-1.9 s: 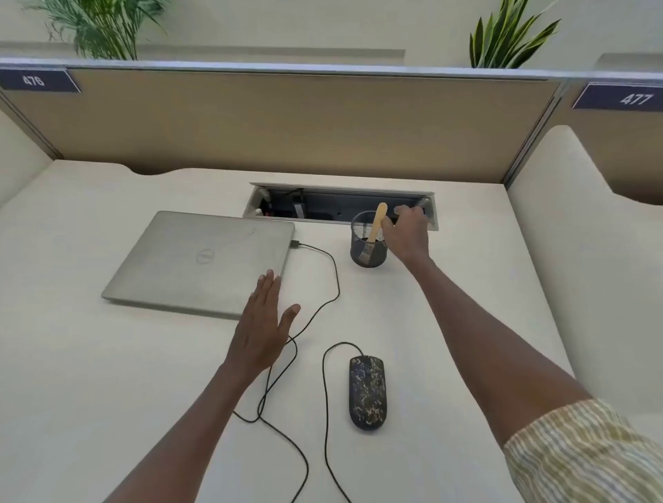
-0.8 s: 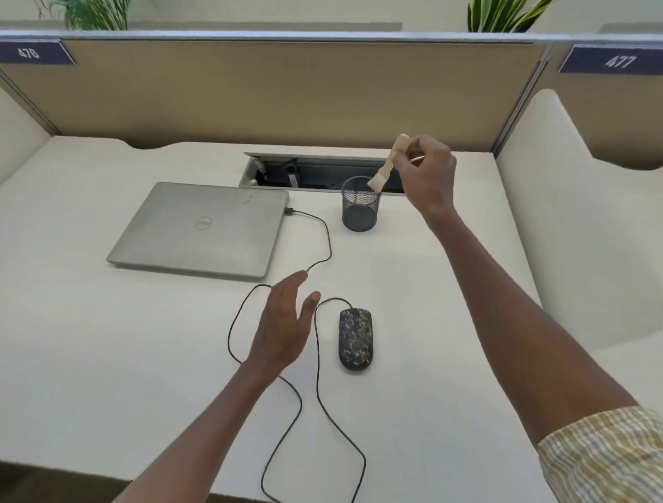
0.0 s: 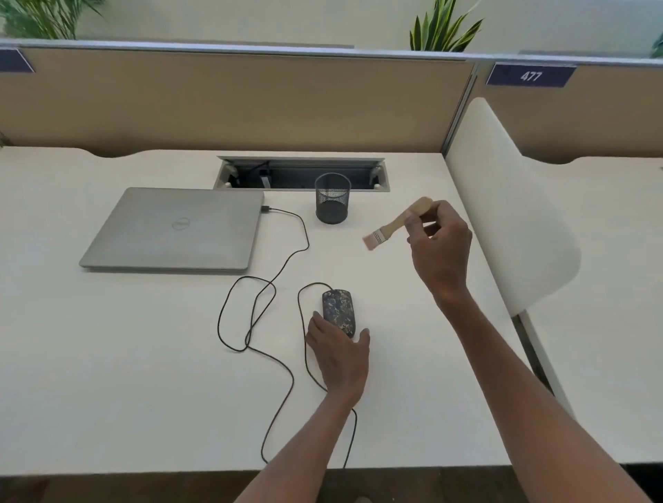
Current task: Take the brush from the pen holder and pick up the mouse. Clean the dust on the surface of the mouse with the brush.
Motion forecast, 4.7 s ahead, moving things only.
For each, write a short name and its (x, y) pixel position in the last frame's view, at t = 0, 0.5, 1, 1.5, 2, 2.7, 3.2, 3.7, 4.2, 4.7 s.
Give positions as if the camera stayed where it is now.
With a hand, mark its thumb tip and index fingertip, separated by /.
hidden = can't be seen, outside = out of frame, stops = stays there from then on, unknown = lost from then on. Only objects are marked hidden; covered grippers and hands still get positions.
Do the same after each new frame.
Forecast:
small wooden-handled brush: (396, 224) (397, 244) (414, 249) (386, 355) outside outside outside outside outside outside
dark wired computer mouse: (339, 313) (335, 313) (339, 319) (223, 436) outside outside outside outside outside outside
left hand: (366, 330)/(317, 317) (355, 329)/(320, 319) (361, 338)/(315, 319) (262, 463)/(162, 421) outside outside outside outside outside unknown
right hand: (412, 210)/(414, 213) (411, 231)/(412, 233) (432, 240)/(431, 239) (415, 346)/(419, 342) outside outside outside outside outside outside

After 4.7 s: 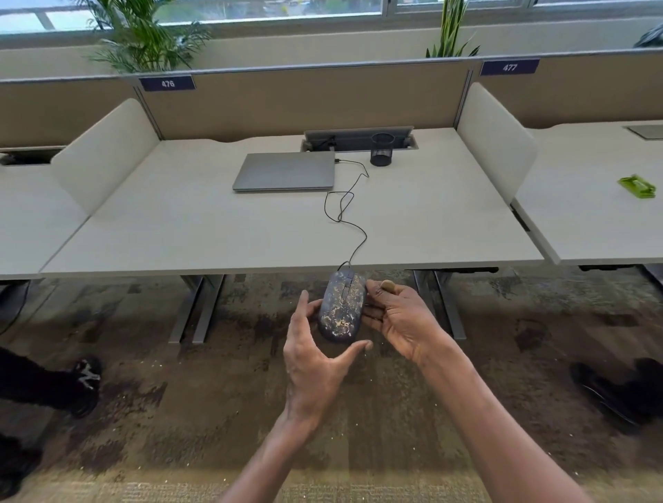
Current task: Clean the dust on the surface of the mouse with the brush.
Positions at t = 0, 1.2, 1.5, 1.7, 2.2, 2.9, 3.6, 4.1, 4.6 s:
small wooden-handled brush: (381, 287) (379, 292) (379, 290) (378, 290) (376, 288) (388, 313) (351, 280) (325, 285) (328, 277)
dark wired computer mouse: (342, 306) (350, 321) (351, 318) (351, 317) (341, 314) (330, 334) (302, 333) stops
left hand: (373, 341)/(303, 288) (353, 375)/(333, 280) (357, 373)/(333, 279) (358, 372)/(334, 277) (345, 366)/(330, 282) (335, 384)/(321, 302) (306, 379)/(290, 304) (300, 383)/(289, 304) (301, 383)/(294, 304)
right hand: (365, 282)/(360, 288) (365, 290)/(352, 294) (366, 286)/(353, 291) (365, 286)/(353, 290) (366, 283)/(355, 288) (390, 308)/(384, 310) (352, 281)/(362, 269) (325, 282)/(335, 250) (327, 271)/(340, 239)

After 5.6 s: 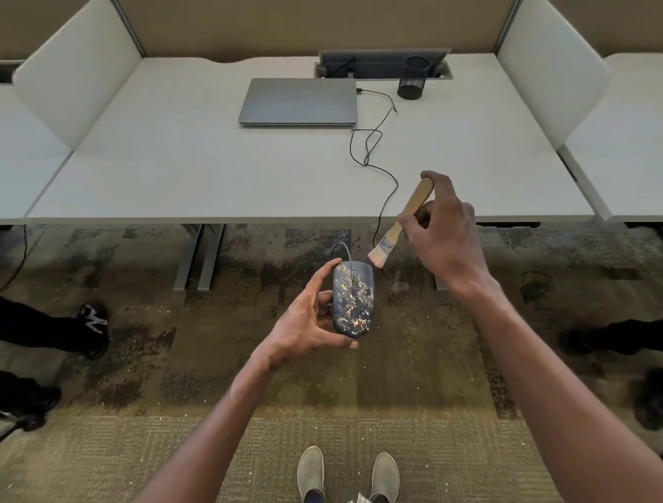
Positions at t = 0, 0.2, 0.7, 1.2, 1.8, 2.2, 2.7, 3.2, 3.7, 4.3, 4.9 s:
small wooden-handled brush: (401, 223) (390, 229) (389, 247) (393, 244) (410, 231) (414, 237) (415, 245) (408, 243) (399, 236) (408, 248) (421, 252)
dark wired computer mouse: (353, 298) (353, 295) (353, 297) (358, 299) (367, 304) (365, 299) (361, 297) (359, 296) (362, 294) (366, 284) (364, 278)
left hand: (355, 348)/(341, 260) (353, 343)/(341, 257) (355, 344)/(340, 259) (359, 349)/(344, 262) (365, 355)/(355, 265) (369, 349)/(355, 261) (362, 348)/(348, 261) (362, 346)/(345, 260) (365, 345)/(347, 259) (379, 335)/(348, 252) (381, 326)/(344, 245)
right hand: (404, 214)/(423, 173) (391, 219)/(410, 175) (388, 240)/(398, 206) (391, 238)/(405, 205) (413, 222)/(429, 196) (419, 225)/(439, 198) (418, 235)/(436, 210) (421, 242)/(425, 226) (420, 230)/(415, 214) (428, 244)/(421, 232) (438, 252)/(438, 241)

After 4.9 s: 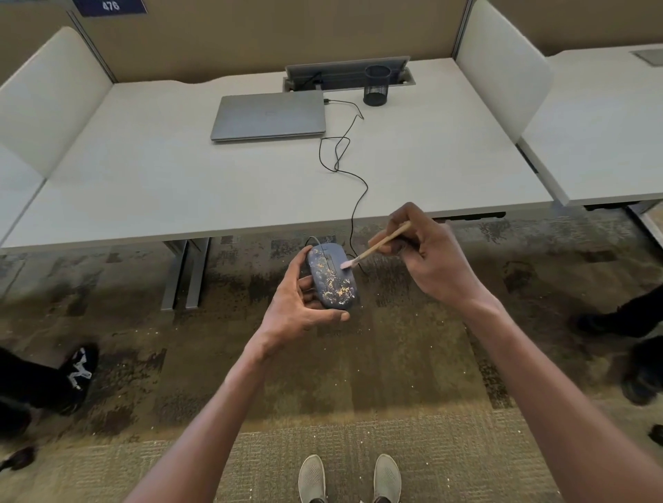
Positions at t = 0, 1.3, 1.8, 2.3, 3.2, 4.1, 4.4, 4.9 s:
small wooden-handled brush: (377, 246) (390, 246) (365, 245) (364, 276) (384, 276) (371, 263) (362, 240) (380, 223)
dark wired computer mouse: (331, 276) (328, 273) (325, 275) (323, 274) (321, 267) (330, 278) (340, 291) (338, 289)
left hand: (349, 320)/(312, 247) (349, 318)/(307, 247) (343, 316)/(304, 246) (342, 312)/(300, 248) (342, 310)/(298, 244) (347, 324)/(311, 251) (346, 338)/(320, 260) (344, 337)/(320, 258)
right hand: (395, 244)/(389, 233) (394, 236)/(414, 225) (374, 245)/(376, 231) (388, 272)/(369, 266) (403, 273)/(393, 267) (382, 259)/(380, 240) (376, 235)/(371, 219) (387, 218)/(391, 202)

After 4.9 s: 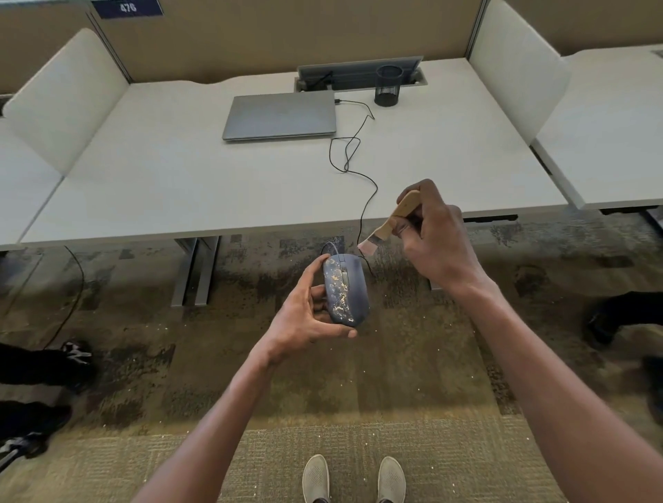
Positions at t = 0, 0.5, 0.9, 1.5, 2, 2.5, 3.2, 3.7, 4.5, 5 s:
small wooden-handled brush: (390, 224) (401, 233) (389, 261) (358, 268) (333, 273) (361, 270) (401, 265) (431, 239) (344, 261) (336, 249)
dark wired computer mouse: (346, 289) (349, 287) (351, 279) (354, 290) (360, 273) (356, 262) (351, 262) (344, 267) (353, 278) (354, 279)
left hand: (351, 338)/(328, 258) (351, 334)/(331, 255) (357, 327)/(337, 246) (359, 338)/(348, 250) (354, 319)/(340, 259) (359, 296)/(328, 259) (354, 290)/(323, 259) (346, 294)/(317, 263) (358, 302)/(328, 268) (356, 308)/(330, 274)
right hand: (396, 220)/(402, 203) (403, 228)/(409, 200) (399, 248)/(391, 249) (367, 243)/(366, 269) (378, 243)/(368, 256) (385, 242)/(371, 249) (405, 245)/(394, 257) (441, 231)/(463, 210) (344, 248)/(338, 218) (336, 230)/(334, 188)

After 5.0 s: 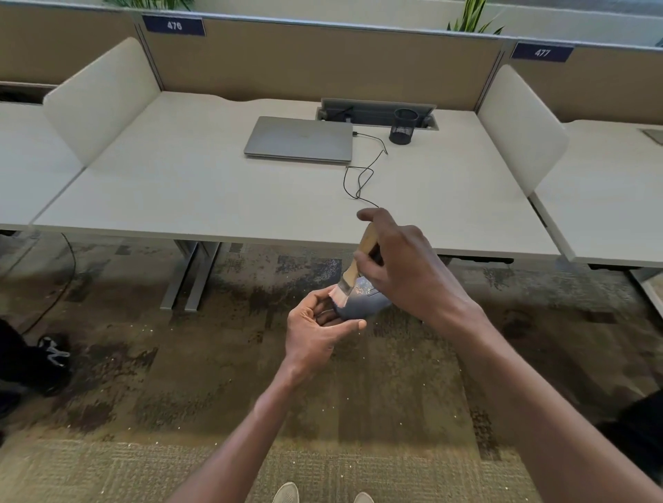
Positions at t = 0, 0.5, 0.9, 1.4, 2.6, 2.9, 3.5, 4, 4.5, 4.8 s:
small wooden-handled brush: (354, 267) (362, 254) (359, 256) (365, 249) (382, 242) (368, 248) (378, 246) (389, 242) (398, 242) (398, 253)
right hand: (357, 249)/(359, 211) (367, 235)/(372, 191) (365, 239)/(365, 196) (369, 236)/(375, 191) (385, 233)/(395, 197) (371, 233)/(374, 198) (384, 232)/(390, 189) (394, 231)/(398, 195) (409, 231)/(404, 204) (410, 238)/(401, 219)

